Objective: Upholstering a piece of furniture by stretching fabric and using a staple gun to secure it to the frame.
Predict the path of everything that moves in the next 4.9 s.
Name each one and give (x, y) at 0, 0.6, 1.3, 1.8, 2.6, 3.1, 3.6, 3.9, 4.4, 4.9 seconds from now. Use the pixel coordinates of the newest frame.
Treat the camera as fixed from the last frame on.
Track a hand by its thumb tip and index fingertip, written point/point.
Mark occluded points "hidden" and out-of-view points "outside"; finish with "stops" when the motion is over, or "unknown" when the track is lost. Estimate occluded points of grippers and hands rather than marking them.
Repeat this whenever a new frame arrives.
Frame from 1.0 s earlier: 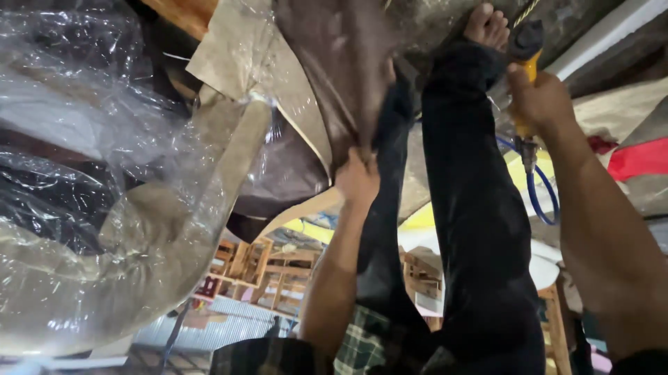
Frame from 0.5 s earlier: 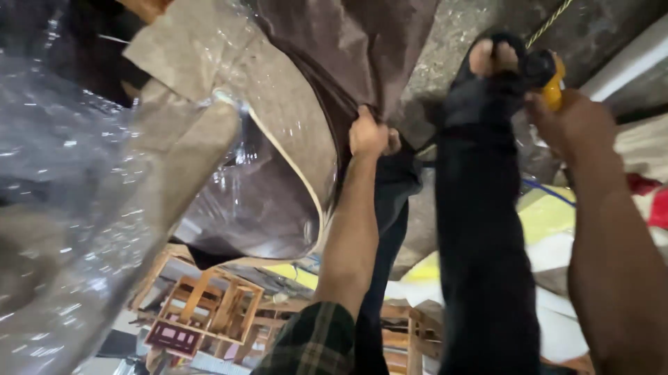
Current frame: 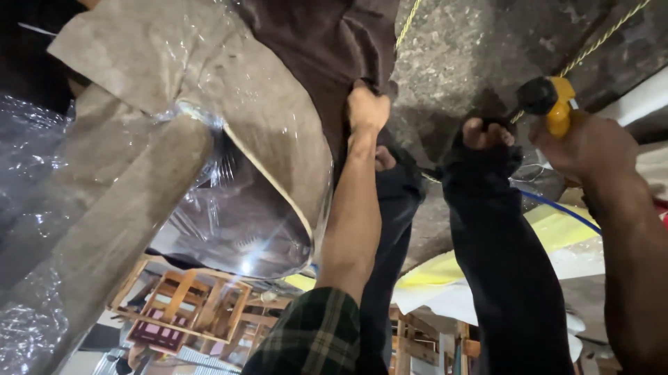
yellow pneumatic staple gun: (553, 106) (554, 97) (561, 106) (565, 104) (538, 111) (538, 111) (538, 111) (538, 111) (538, 111) hidden
brown and beige plastic-covered sofa: (167, 167) (167, 167) (167, 167) (167, 167) (167, 167) (167, 167) outside outside outside hidden
dark brown upholstery fabric flap: (334, 52) (334, 36) (348, 41) (360, 51) (369, 10) (369, 10) hidden hidden hidden hidden
left hand: (382, 92)/(366, 88) (374, 86)/(372, 80) (383, 124)/(363, 99) (364, 150)/(355, 112) (356, 289)/(348, 278) unknown
right hand: (534, 127)/(559, 126) (537, 129)/(567, 127) (549, 143)/(573, 128) (560, 143)/(581, 131) (568, 196)/(589, 162) outside unknown

